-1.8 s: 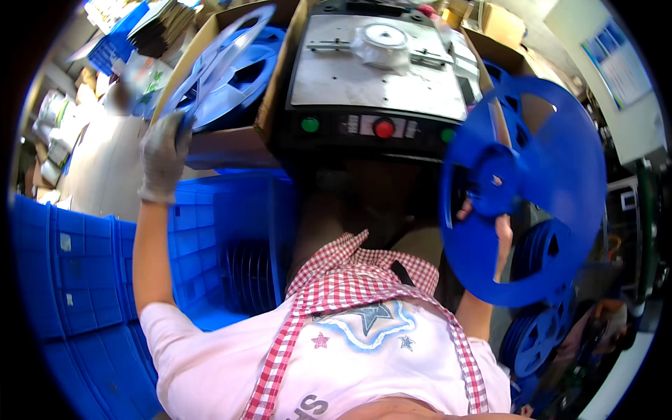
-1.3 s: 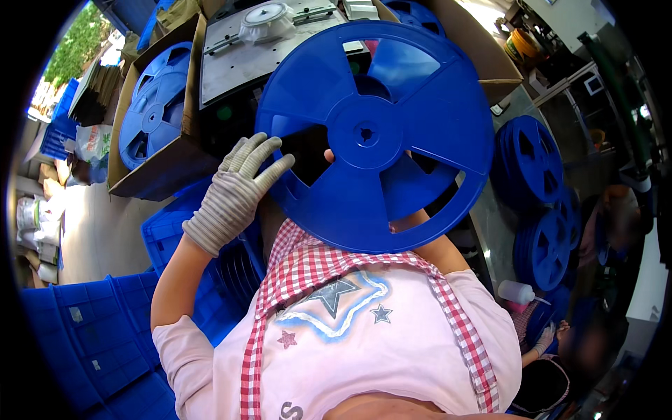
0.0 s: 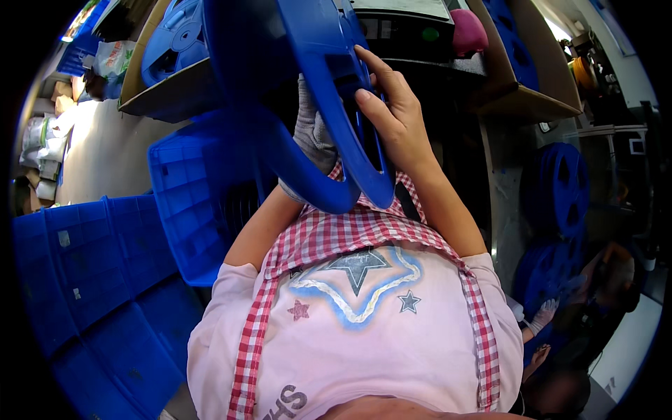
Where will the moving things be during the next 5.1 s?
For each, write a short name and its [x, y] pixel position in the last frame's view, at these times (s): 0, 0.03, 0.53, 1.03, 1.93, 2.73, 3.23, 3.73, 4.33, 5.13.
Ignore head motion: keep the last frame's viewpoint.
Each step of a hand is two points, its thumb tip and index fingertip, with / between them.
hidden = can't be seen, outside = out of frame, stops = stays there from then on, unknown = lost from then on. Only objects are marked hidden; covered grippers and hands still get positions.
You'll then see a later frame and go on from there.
blue plastic reel half: [268, 73] [269, 75] [303, 69] [327, 71] [335, 66] [325, 71] outside outside outside outside
blue plastic reel half: [336, 68] [336, 69] [363, 64] [388, 62] [403, 59] [371, 35] outside outside outside outside
left hand: [338, 105]/[339, 80] [338, 104]/[339, 80] [345, 102]/[347, 92] [348, 94]/[330, 57] [356, 96]/[333, 53] [351, 84]/[353, 50] outside outside [262, 28]/[245, 4] [244, 84]/[225, 57]
right hand: [358, 98]/[361, 53] [358, 98]/[360, 53] [357, 95]/[361, 54] [364, 98]/[365, 55] [372, 98]/[374, 51] [406, 90]/[425, 19] outside outside outside [515, 45]/[523, 40]

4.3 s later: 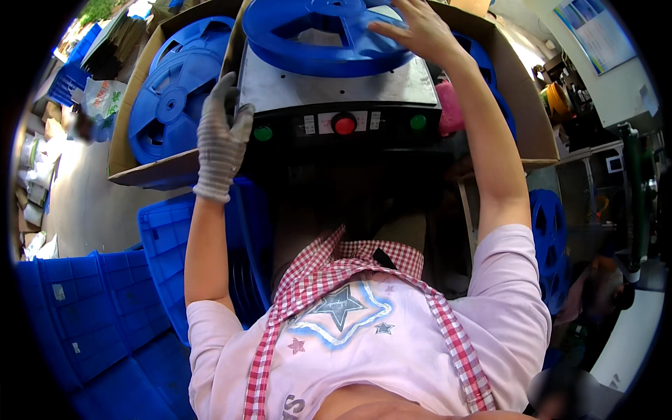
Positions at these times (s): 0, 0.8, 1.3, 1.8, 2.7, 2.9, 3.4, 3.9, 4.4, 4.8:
blue plastic reel half: [330, 34] [350, 35] [350, 35] [343, 36] [151, 238] [184, 251] hidden hidden hidden hidden
blue plastic reel half: [330, 15] [357, 17] [357, 17] [345, 15] [135, 233] [176, 250] hidden hidden hidden hidden
blue plastic reel half: hidden [500, 123] [493, 117] [531, 98] [529, 165] [506, 145] [511, 145] [531, 170] [511, 164] [392, 174]
blue plastic reel half: [171, 105] [171, 105] [171, 105] [171, 105] [171, 105] [171, 105] [171, 105] [178, 70] [122, 95] [330, 175]
left hand: [251, 105]/[235, 77] [235, 156]/[217, 129] [227, 182]/[223, 156] [297, 69]/[313, 25] [125, 254]/[119, 242] [176, 267]/[174, 262] [190, 111]/[176, 94] [155, 97]/[172, 62] [136, 113]/[116, 76] [365, 195]/[360, 150]
right hand: [374, 35]/outside [483, 96]/[492, 88] [476, 137]/[490, 133] [531, 97]/[525, 101] [542, 190]/[520, 159] [525, 174]/[494, 146] [523, 178]/[497, 149] [515, 199]/[533, 180] [483, 182]/[480, 146] [390, 191]/[396, 141]

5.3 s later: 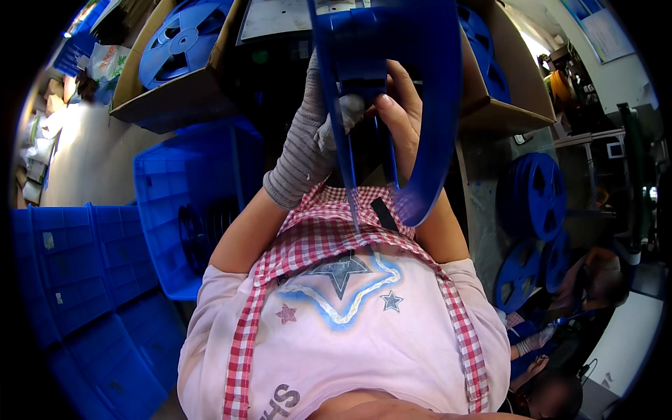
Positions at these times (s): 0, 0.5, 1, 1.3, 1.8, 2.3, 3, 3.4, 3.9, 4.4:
blue plastic reel half: [420, 73] [408, 77] [341, 75] [353, 29] outside outside outside outside outside outside
blue plastic reel half: [331, 79] [318, 83] [282, 102] [332, 56] outside outside outside outside outside outside
blue plastic reel half: hidden hidden hidden hidden hidden hidden [501, 78] [489, 87] [492, 80] [585, 90]
left hand: [350, 106]/[330, 52] [349, 115]/[325, 60] [333, 118]/[323, 73] [292, 48]/[289, 22] [254, 1]/outside [240, 31]/[221, 9] [237, 83]/[215, 60] [225, 99]/[216, 76] [267, 24]/outside outside
right hand: [375, 100]/[381, 53] [364, 105]/[370, 58] [354, 121]/[372, 51] [372, 50]/[366, 5] outside outside [471, 46]/[479, 37] [475, 95]/[486, 97] [499, 76]/[512, 85] [592, 116]/[564, 84]

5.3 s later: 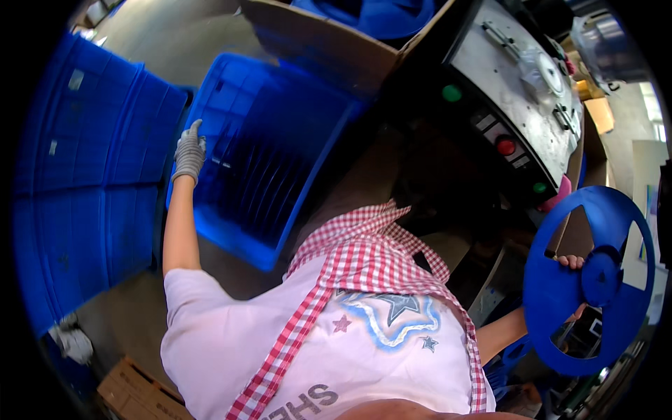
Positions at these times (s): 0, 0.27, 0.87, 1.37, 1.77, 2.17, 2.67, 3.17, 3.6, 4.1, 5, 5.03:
blue plastic reel half: [595, 278] [593, 270] [574, 289] [576, 266] [561, 241] [576, 247] [562, 262] [561, 251] [549, 206] [575, 78] [563, 63] [563, 63]
blue plastic reel half: outside outside outside outside [549, 231] [550, 197] [528, 205] [524, 198] [503, 186] [553, 87] [550, 75] [550, 75]
left hand: [200, 137]/[198, 123] [324, 7]/outside outside outside [521, 198]/[560, 220] [540, 267]/[554, 196] [521, 257]/[547, 196] [524, 252]/[539, 196] [526, 211]/[533, 175] [528, 47]/[526, 32] [434, 71]/[450, 27] [434, 72]/[451, 28]
right hand: [583, 308]/[587, 264] [582, 298]/[580, 258] [561, 306]/[564, 275] [563, 283]/[562, 244] [554, 252]/[534, 206] [551, 254]/[576, 218] [545, 264]/[566, 225] [535, 253]/[561, 217] [536, 258]/[575, 217] [580, 94]/[584, 74] [541, 180]/[575, 161] [542, 182]/[575, 162]

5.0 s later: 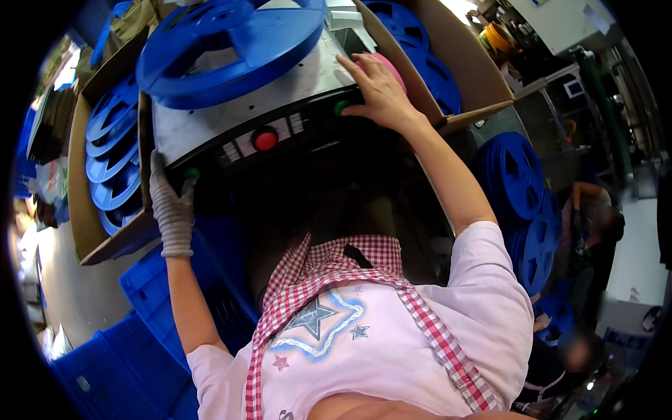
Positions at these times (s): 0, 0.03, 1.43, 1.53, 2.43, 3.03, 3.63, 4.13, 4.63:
blue plastic reel half: [226, 31] [226, 31] [240, 35] [238, 31] [146, 323] [154, 323] hidden hidden hidden
blue plastic reel half: [233, 52] [233, 52] [244, 53] [241, 50] [160, 318] [166, 317] hidden hidden hidden
blue plastic reel half: [428, 79] [428, 79] [453, 39] [477, 34] [461, 142] [424, 122] [411, 118] [478, 146] [466, 150]
blue plastic reel half: [113, 107] [113, 107] [113, 107] [113, 107] hidden hidden hidden [151, 79] [153, 71]
left hand: [188, 174]/[155, 149] [188, 176]/[155, 150] [212, 110]/[215, 66] [206, 108]/[217, 67] [142, 355]/[134, 350] [161, 343]/[154, 339] [132, 262]/[116, 251] [164, 96]/[161, 77] [167, 89]/[160, 74]
right hand: [344, 108]/[339, 57] [345, 108]/[341, 58] [456, 45]/[451, 49] [478, 45]/[464, 43] [498, 195]/[451, 165] [445, 179]/[398, 151] [427, 167]/[383, 132] [479, 176]/[455, 138] [474, 180]/[453, 143]

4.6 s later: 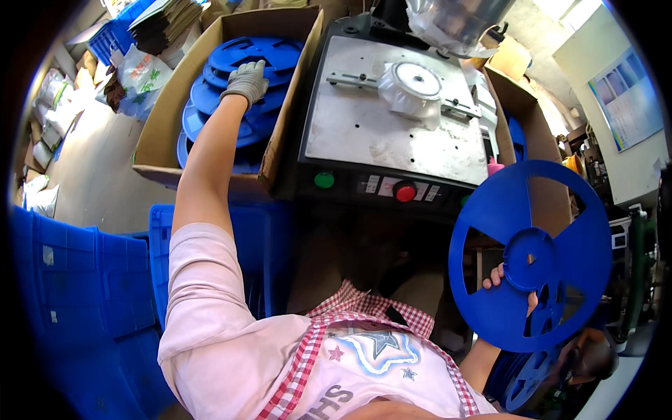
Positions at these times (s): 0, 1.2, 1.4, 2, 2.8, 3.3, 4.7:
blue plastic reel half: [530, 258] [451, 275] [471, 274] [451, 283] [457, 278] [445, 182] [421, 73]
blue plastic reel half: [255, 55] [442, 286] [466, 311] [379, 277] [386, 273] [417, 206] [415, 95]
left hand: [263, 82]/[261, 62] [365, 357]/[393, 366] [408, 366]/[416, 310] [412, 310]/[414, 283] [413, 309]/[399, 259] [364, 182]/[372, 161] [309, 178]/[288, 135]
right hand: [535, 290]/[526, 252] [466, 288]/[410, 276] [468, 298]/[434, 261] [430, 315]/[439, 262] [424, 305]/[436, 255] [460, 211]/[460, 156] [475, 191]/[501, 151]

